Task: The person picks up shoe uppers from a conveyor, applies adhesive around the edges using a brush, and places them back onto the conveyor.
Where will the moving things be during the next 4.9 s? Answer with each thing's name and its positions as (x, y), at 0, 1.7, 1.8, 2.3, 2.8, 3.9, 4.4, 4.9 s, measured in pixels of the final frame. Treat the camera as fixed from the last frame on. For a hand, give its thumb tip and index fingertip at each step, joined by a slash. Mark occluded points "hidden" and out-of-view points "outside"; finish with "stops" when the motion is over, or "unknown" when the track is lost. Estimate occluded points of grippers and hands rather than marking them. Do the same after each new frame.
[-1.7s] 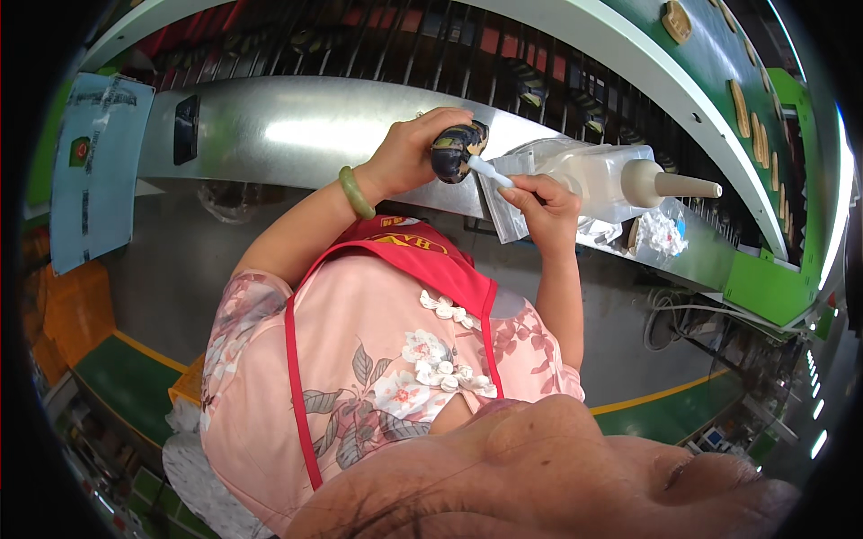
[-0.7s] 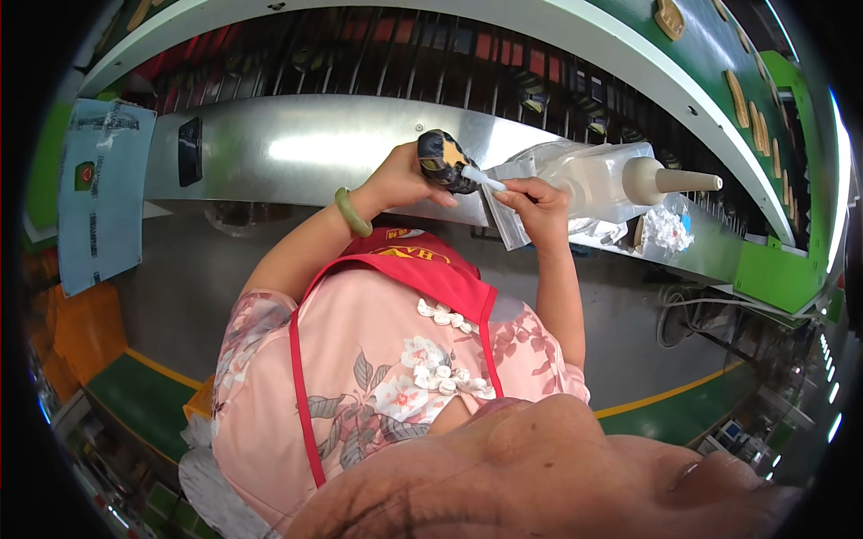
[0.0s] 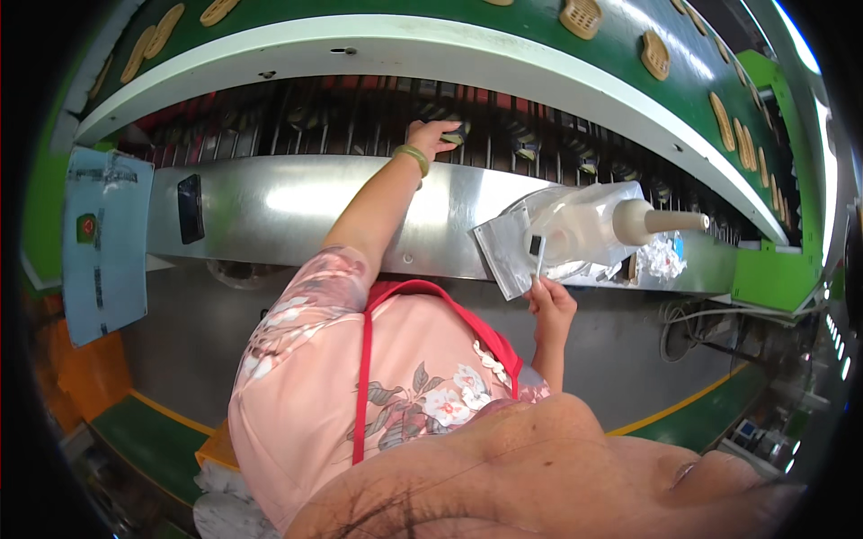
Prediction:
white toothbrush with dark bristles: (539, 263) (556, 264) (557, 264) (558, 255) (516, 246) (505, 226) (505, 248) (508, 247)
navy and green sandal upper: (449, 132) (489, 154) stops
navy and green sandal upper: hidden (352, 153) (356, 155) (458, 226) (488, 210) (467, 224) (474, 217) (476, 226)
left hand: (455, 124)/(448, 124) (358, 172)/(363, 142) (368, 179)/(369, 146) (472, 240)/(469, 195) (491, 209)/(492, 179) (471, 218)/(475, 190) (475, 218)/(479, 187) (471, 230)/(484, 196)
right hand: (535, 282)/(533, 277) (560, 276)/(550, 279) (561, 276)/(551, 278) (553, 271)/(553, 270) (527, 274)/(519, 265) (516, 256)/(520, 245) (514, 270)/(522, 259) (519, 265)/(525, 255)

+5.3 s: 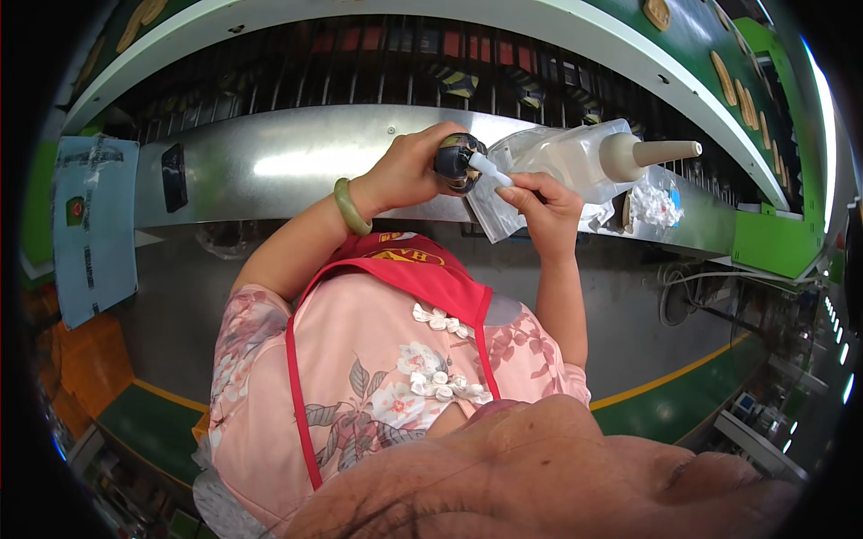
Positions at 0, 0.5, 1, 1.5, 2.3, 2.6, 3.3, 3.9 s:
white toothbrush with dark bristles: (494, 172) (497, 173) (493, 166) (476, 170) (486, 145) (474, 164) (463, 187) (472, 176)
navy and green sandal upper: (458, 162) (462, 173) (447, 180) (437, 154) (435, 168) (433, 163) (431, 152) (433, 155)
left hand: (462, 191)/(471, 142) (452, 223)/(476, 186) (442, 179)/(469, 150) (422, 139)/(443, 118) (430, 155)/(443, 127) (425, 140)/(445, 129) (423, 121)/(449, 131) (424, 125)/(451, 145)
right hand: (505, 192)/(510, 181) (507, 189)/(515, 178) (507, 182)/(512, 174) (487, 195)/(488, 191) (495, 169)/(498, 164) (488, 182)/(494, 174) (480, 200)/(486, 190) (485, 188)/(489, 178)

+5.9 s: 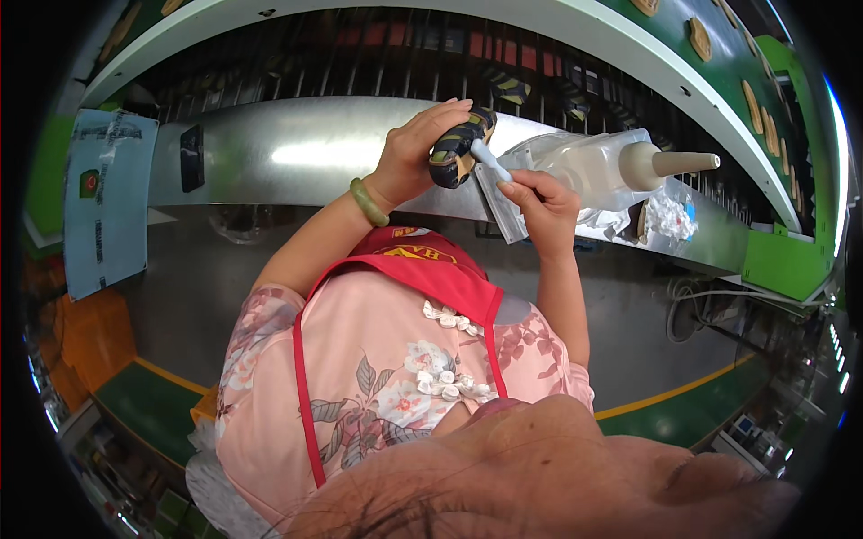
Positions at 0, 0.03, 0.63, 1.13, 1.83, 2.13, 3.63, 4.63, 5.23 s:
white toothbrush with dark bristles: (492, 163) (492, 167) (494, 180) (510, 172) (533, 212) (519, 192) (526, 207) (555, 205) (551, 204)
navy and green sandal upper: (461, 146) (460, 146) (451, 152) (421, 107) (426, 67) stops
navy and green sandal upper: hidden hidden hidden hidden hidden hidden (295, 90) (301, 90) (365, 103)
left hand: (464, 152)/(470, 115) (464, 153)/(469, 116) (458, 157)/(463, 121) (440, 144)/(428, 112) (436, 78)/(416, 80) (390, 67)/(376, 59) (296, 108)/(300, 79) (330, 115)/(316, 75) (396, 127)/(371, 70)
right hand: (507, 189)/(512, 180) (506, 190)/(512, 180) (508, 196)/(513, 185) (516, 190)/(520, 186) (531, 232)/(532, 229) (519, 213)/(520, 209) (521, 227)/(518, 229) (554, 218)/(543, 223) (543, 216)/(547, 218)

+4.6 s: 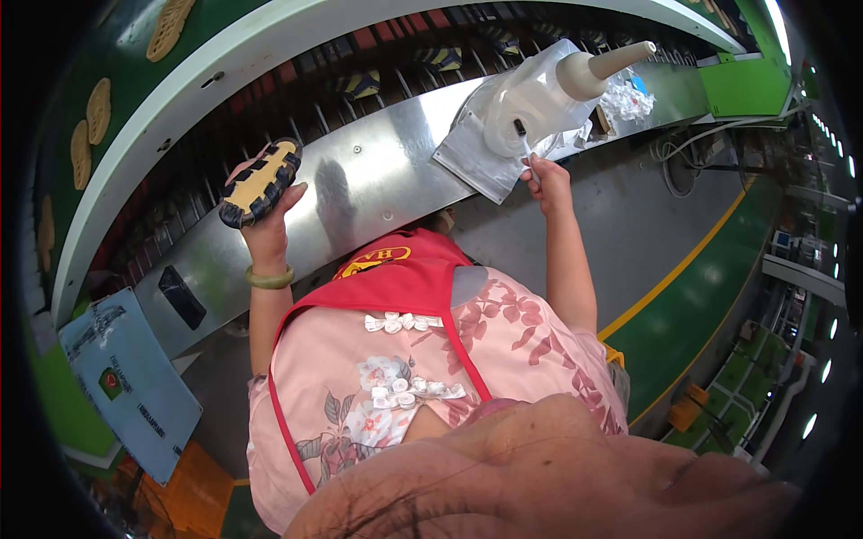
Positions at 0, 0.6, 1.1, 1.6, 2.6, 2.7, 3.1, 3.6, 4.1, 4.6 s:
white toothbrush with dark bristles: (526, 146) (521, 145) (419, 146) (393, 120) (396, 154) (396, 149) (395, 141) (394, 137) (386, 132) (385, 127)
navy and green sandal upper: (262, 182) (332, 164) (348, 137) (347, 157) (351, 149) (359, 151) (360, 161) (347, 178) (338, 158) (344, 167)
left hand: (302, 187)/(266, 160) (370, 167)/(321, 133) (361, 130)/(326, 109) (356, 147)/(330, 130) (366, 152)/(338, 114) (372, 163)/(350, 118) (376, 208)/(374, 138) (319, 165)/(356, 124) (307, 146)/(325, 110) (331, 155)/(336, 116)
right hand: (532, 157)/(524, 166) (521, 159)/(524, 159) (443, 174)/(431, 171) (412, 149)/(409, 142) (418, 170)/(418, 154) (419, 166)/(419, 150) (416, 155)/(417, 138) (418, 150)/(420, 137) (406, 158)/(408, 150) (405, 152)/(404, 147)

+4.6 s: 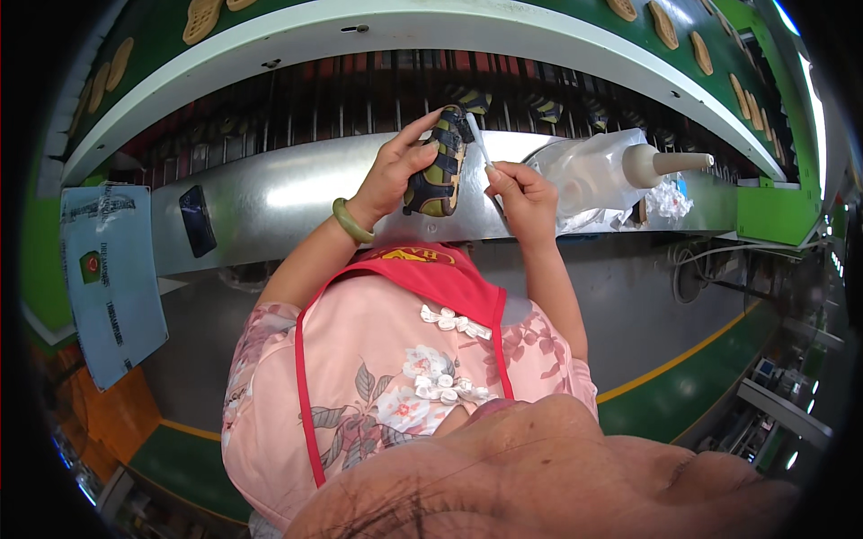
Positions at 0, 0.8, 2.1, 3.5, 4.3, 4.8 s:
white toothbrush with dark bristles: (481, 146) (466, 187) (489, 156) (478, 176) (472, 188) (476, 188)
left hand: (434, 147)/(445, 117) (419, 141)/(447, 143) (420, 135)/(448, 160) (442, 156)/(439, 122) (445, 161)/(444, 125) (449, 181)/(450, 140)
right hand: (491, 173)/(490, 169) (484, 202)/(488, 193) (505, 168)/(508, 161) (494, 198)/(496, 188) (488, 206)/(490, 195) (495, 199)/(498, 187)

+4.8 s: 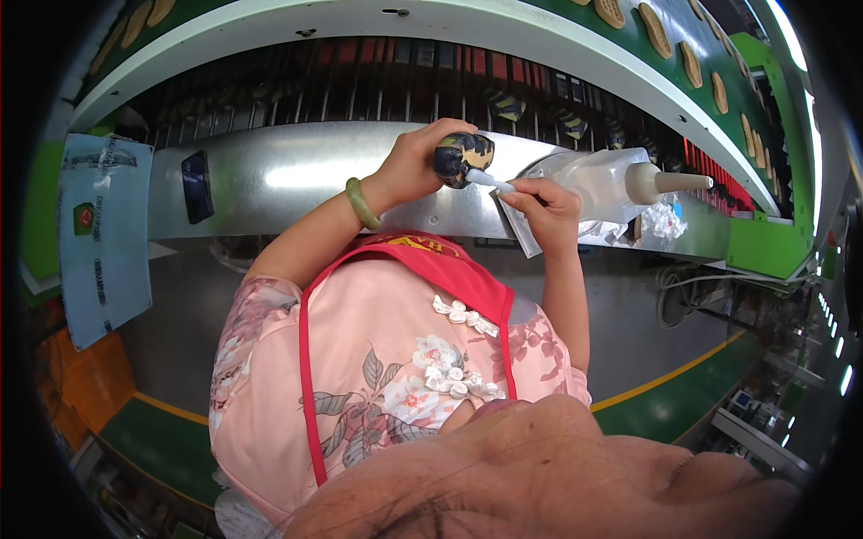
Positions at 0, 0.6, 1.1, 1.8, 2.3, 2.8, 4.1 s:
white toothbrush with dark bristles: (491, 182) (484, 177) (532, 204) (543, 219) (501, 225) (565, 224) (507, 160)
navy and green sandal upper: (461, 158) (460, 160) (412, 104) (436, 91) stops
navy and green sandal upper: hidden hidden hidden hidden hidden (295, 91) (444, 126)
left hand: (465, 172)/(472, 132) (462, 200)/(470, 150) (427, 100)/(424, 101) (381, 75)/(367, 62) (295, 106)/(287, 92) (294, 93)/(303, 81) (452, 128)/(444, 91)
right hand: (508, 194)/(511, 184) (500, 190)/(506, 180) (530, 222)/(531, 216) (538, 240)/(540, 238) (501, 244)/(502, 244) (564, 239)/(566, 244) (520, 188)/(508, 180)

